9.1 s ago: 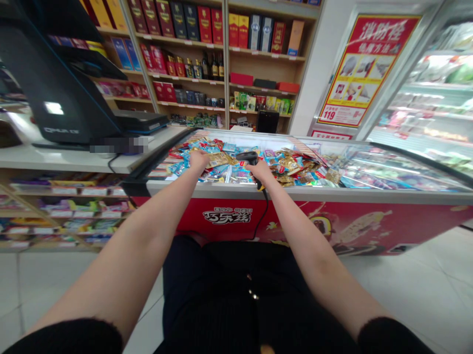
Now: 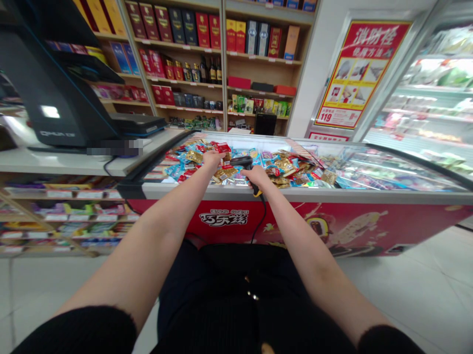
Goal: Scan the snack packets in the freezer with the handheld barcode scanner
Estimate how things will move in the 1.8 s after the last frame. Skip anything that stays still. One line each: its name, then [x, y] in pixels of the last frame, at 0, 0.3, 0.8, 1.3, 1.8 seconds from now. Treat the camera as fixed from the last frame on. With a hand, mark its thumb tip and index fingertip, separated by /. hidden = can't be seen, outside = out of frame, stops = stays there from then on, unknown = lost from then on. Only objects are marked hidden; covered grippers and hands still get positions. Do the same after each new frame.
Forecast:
red snack packet: [223, 151] [224, 152] [222, 152] [209, 153] [219, 167]
left hand: [225, 154]/[220, 156] [225, 155]/[221, 155] [225, 156]/[219, 156] [212, 158]/[208, 156] [216, 166]/[210, 161]

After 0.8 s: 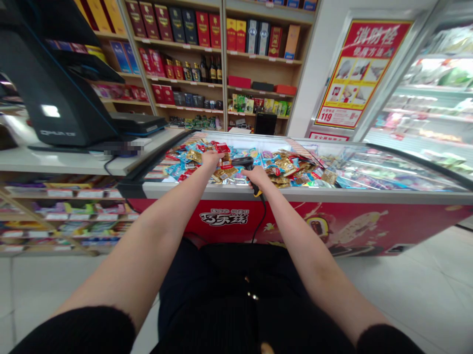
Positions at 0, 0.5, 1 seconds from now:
red snack packet: [222, 151] [209, 153] [219, 166]
left hand: [225, 156]/[220, 156] [212, 158]/[209, 155] [216, 166]/[211, 161]

